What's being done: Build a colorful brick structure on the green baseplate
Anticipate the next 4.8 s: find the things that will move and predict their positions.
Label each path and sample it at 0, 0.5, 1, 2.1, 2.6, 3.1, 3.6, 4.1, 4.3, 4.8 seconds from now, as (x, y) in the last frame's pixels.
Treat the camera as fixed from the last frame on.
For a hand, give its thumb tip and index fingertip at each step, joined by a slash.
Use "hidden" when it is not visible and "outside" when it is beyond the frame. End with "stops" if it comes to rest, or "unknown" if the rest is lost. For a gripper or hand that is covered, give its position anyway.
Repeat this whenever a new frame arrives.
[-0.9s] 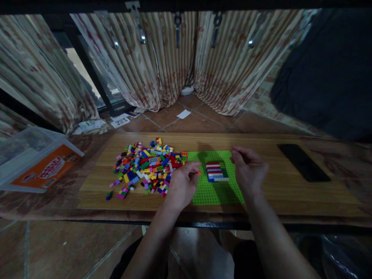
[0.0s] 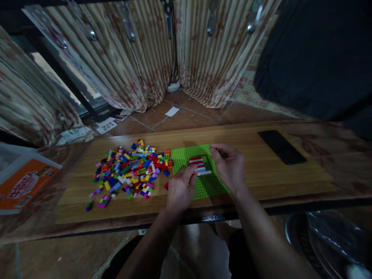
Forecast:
left hand: (195, 175)/(198, 166) (194, 176)/(198, 169) (192, 176)/(196, 167) (191, 175)/(190, 165) (178, 166)/(179, 159) (160, 162)/(160, 156) (119, 162)/(119, 158) (86, 164)/(89, 163) (77, 167)/(80, 164) (86, 166)/(91, 164)
right hand: (213, 149)/(208, 148) (201, 158)/(198, 158) (196, 169)/(196, 160) (198, 171)/(195, 162) (216, 149)/(214, 148) (192, 167)/(192, 155) (195, 165)/(197, 157) (160, 168)/(156, 165) (150, 169)/(145, 162) (145, 168)/(142, 167)

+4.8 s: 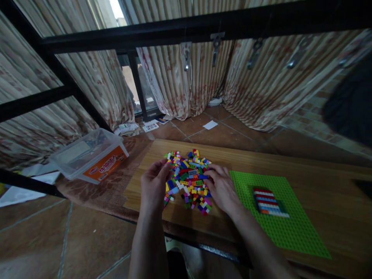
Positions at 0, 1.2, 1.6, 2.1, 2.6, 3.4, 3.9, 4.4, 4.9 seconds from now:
blue brick: (203, 177) (264, 185) (256, 191) stops
left hand: (172, 164)/(169, 162) (251, 188)/(251, 179) (253, 190)/(257, 181) (253, 189)/(255, 180) (245, 187)/(249, 180) (258, 188)/(258, 185) (259, 189)/(262, 189) (259, 189)/(262, 189) (242, 180)/(246, 180)
right hand: (206, 179)/(202, 176) (270, 188)/(264, 183) (262, 198)/(259, 191) (266, 195)/(259, 186) (267, 197)/(261, 188) (265, 197)/(260, 188) (265, 196)/(259, 189) (265, 198)/(258, 185) (264, 194)/(257, 187)

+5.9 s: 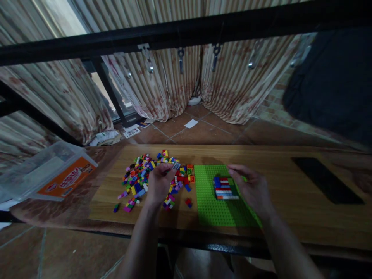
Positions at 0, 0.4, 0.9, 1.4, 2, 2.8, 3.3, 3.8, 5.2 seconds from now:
light gray brick: (176, 166) (220, 177) (231, 173) (223, 180) stops
left hand: (177, 170)/(175, 169) (223, 183)/(219, 179) (212, 176)/(213, 177) (213, 180)/(216, 177) (215, 178)/(218, 176) (220, 179)/(218, 176) (220, 176)/(222, 179) (192, 169)/(195, 167) (206, 184)/(207, 178)
right hand: (230, 171)/(227, 168) (222, 186)/(219, 172) (229, 180)/(227, 171) (219, 186)/(218, 177) (227, 185)/(221, 177) (225, 185)/(219, 179) (233, 177)/(229, 166) (236, 172)/(233, 170) (217, 180)/(211, 174)

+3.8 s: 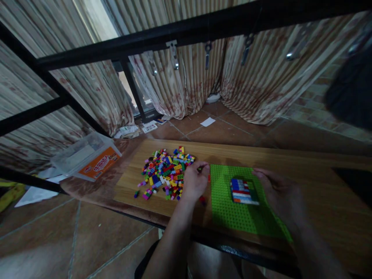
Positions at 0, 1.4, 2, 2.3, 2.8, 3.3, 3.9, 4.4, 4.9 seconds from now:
green brick: hidden (225, 178) (245, 182) (261, 179) (248, 181) (247, 182) (248, 182) (247, 186) (247, 186)
left hand: (209, 166)/(212, 165) (224, 183)/(225, 177) (242, 183)/(245, 174) (231, 176)/(232, 169) (236, 174)/(239, 168) (246, 180)/(243, 169) (243, 181)/(239, 169) (229, 168)/(225, 162) (217, 169)/(217, 164)
right hand: (258, 175)/(254, 172) (236, 180)/(229, 174) (243, 191)/(239, 178) (258, 185)/(258, 176) (246, 187)/(245, 179) (245, 188)/(244, 180) (243, 188)/(243, 180) (266, 171)/(261, 168) (258, 171)/(256, 170)

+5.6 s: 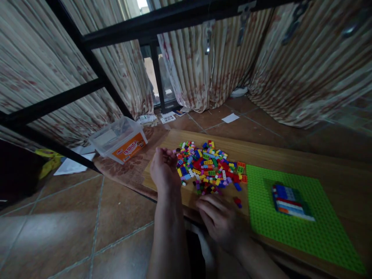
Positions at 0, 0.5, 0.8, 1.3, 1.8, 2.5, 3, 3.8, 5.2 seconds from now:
blue brick: hidden hidden hidden hidden (182, 168) (231, 159) (339, 186) (308, 195) (300, 195)
left hand: (159, 144)/(165, 152) (132, 150)/(136, 155) (131, 150)/(134, 155) (133, 150)/(136, 154) (134, 149)/(138, 153) (168, 145)/(169, 148) (239, 159)/(234, 160) (284, 185)/(285, 184) (278, 195)/(284, 185)
right hand: (201, 208)/(192, 207) (158, 216)/(148, 200) (156, 207)/(151, 188) (182, 190)/(177, 180) (185, 173)/(183, 168) (237, 161)/(236, 156) (344, 182)/(343, 175) (309, 190)/(302, 187) (301, 189)/(295, 189)

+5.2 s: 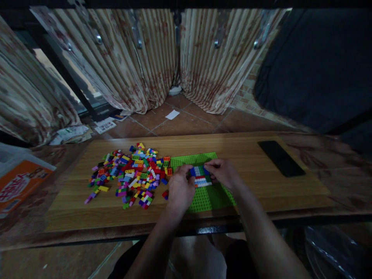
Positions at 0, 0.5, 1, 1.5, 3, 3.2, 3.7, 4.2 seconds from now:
small yellow brick: hidden hidden hidden hidden (189, 172) (196, 174) (195, 179) (192, 177)
left hand: (193, 178)/(195, 169) (190, 178)/(193, 167) (188, 177)/(193, 167) (132, 164)/(134, 158) (185, 173)/(187, 163) (193, 174)/(193, 169) (192, 180)/(196, 178) (189, 178)/(194, 178)
right hand: (206, 167)/(204, 168) (215, 159)/(212, 164) (197, 165)/(195, 163) (190, 172)/(192, 174) (191, 176)/(186, 168) (192, 180)/(187, 170) (190, 185)/(189, 179) (189, 184)/(188, 176)

